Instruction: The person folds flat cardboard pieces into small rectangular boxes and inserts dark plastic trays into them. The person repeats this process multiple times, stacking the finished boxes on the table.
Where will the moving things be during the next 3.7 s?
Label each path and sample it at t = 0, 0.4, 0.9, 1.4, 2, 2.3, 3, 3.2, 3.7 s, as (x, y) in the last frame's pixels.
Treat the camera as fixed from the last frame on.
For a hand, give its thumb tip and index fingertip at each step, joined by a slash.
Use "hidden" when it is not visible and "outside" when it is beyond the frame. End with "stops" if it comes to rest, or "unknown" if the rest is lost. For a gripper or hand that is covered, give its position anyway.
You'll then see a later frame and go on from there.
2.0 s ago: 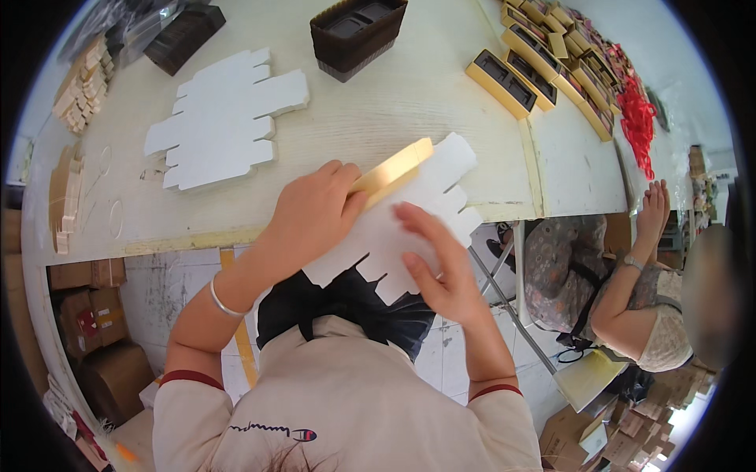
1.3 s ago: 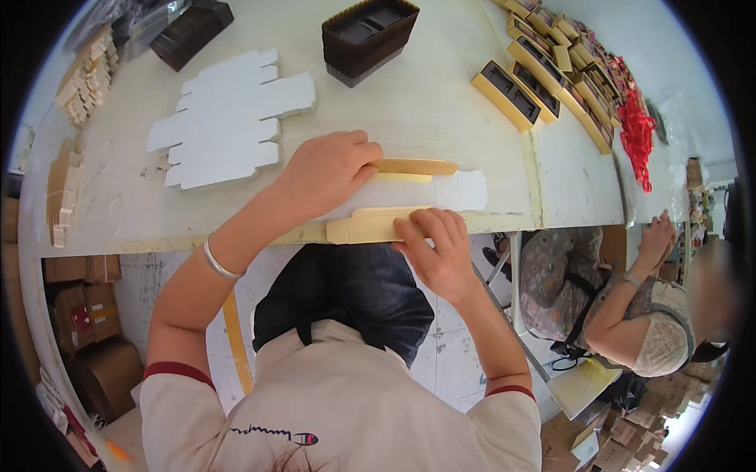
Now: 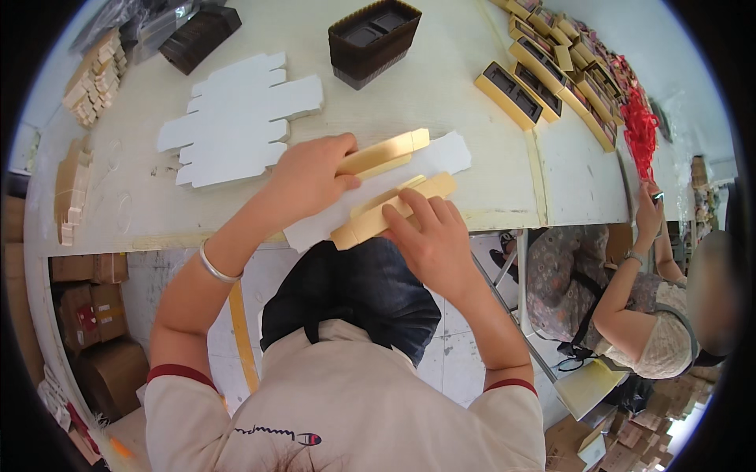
gold and white cardboard box: (378, 191) (379, 191) (386, 192) (386, 182) (387, 172) (388, 169) (387, 167) (391, 175) (377, 195)
left hand: (348, 179)/(351, 153) (349, 195)/(369, 189) (353, 253)/(372, 229) (381, 233)/(381, 215) (381, 240)/(382, 205) (381, 224)/(384, 191) (375, 230)/(372, 221) (354, 218)/(355, 207) (361, 240)/(363, 211)
right hand: (400, 232)/(392, 213) (379, 230)/(384, 218) (392, 239)/(400, 233) (389, 243)/(395, 227) (390, 232)/(394, 212) (392, 224)/(401, 190) (387, 234)/(384, 214) (407, 229)/(397, 202) (440, 226)/(415, 196)

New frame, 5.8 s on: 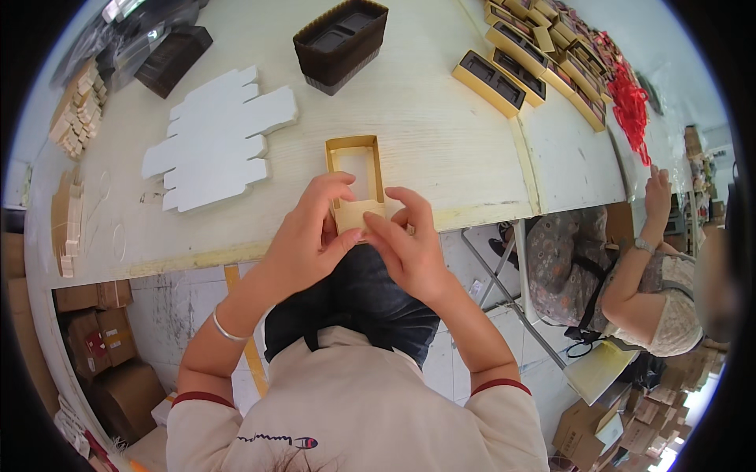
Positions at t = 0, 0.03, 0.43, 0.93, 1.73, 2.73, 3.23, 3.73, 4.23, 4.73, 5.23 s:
gold and white cardboard box: (357, 186) (358, 186) (359, 184) (360, 190) (364, 187) (380, 192) (353, 196) (354, 192) (440, 147) (555, 98) (555, 98)
dark plastic tray: (340, 27) (340, 27) (340, 27) (340, 27) (387, 65) (368, 185) (350, 190) (350, 188) hidden hidden hidden
gold and white cardboard box: (216, 138) (216, 138) (216, 138) (216, 138) (216, 138) (216, 138) (216, 138) (216, 138) (216, 138) (216, 137) (250, 192)
left hand: (355, 236)/(352, 205) (355, 236)/(351, 208) (358, 251)/(353, 231) (339, 231)/(356, 163) (338, 224)/(322, 158) (376, 239)/(380, 164) (373, 245)/(371, 172) (370, 264)/(377, 205) unknown
right hand: (371, 237)/(372, 220) (372, 238)/(372, 219) (389, 245)/(374, 236) (401, 113)/(373, 83) (450, 47)/(446, 67) (406, 214)/(390, 189) (368, 256)/(375, 194) (368, 238)/(368, 201) (500, 89)/(503, 47) (242, 186)/(243, 156) (325, 200)/(332, 189)

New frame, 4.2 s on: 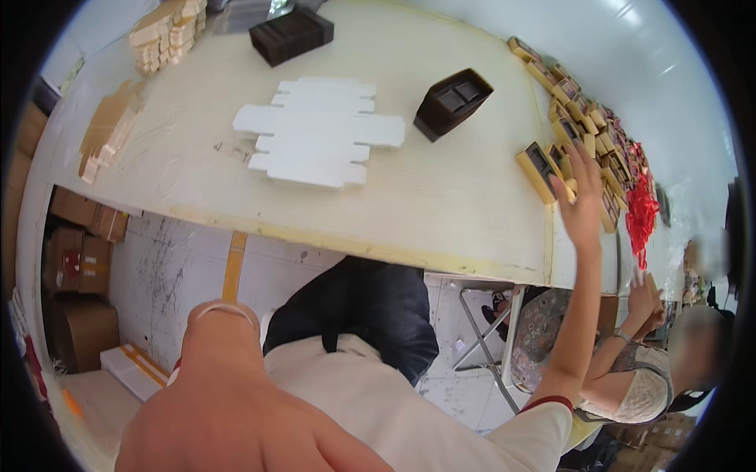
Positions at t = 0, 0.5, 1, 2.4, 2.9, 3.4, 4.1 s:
gold and white cardboard box: (492, 210) (588, 196) stops
gold and white cardboard box: (319, 130) (319, 127) (367, 188) (443, 253) (433, 241) (439, 239) (430, 234)
right hand: (551, 179)/(565, 149) (327, 180)/(338, 154) (426, 219)/(439, 213) (445, 274)/(450, 238) (446, 272)/(449, 255) (440, 264)/(442, 255) (425, 284)/(431, 267)

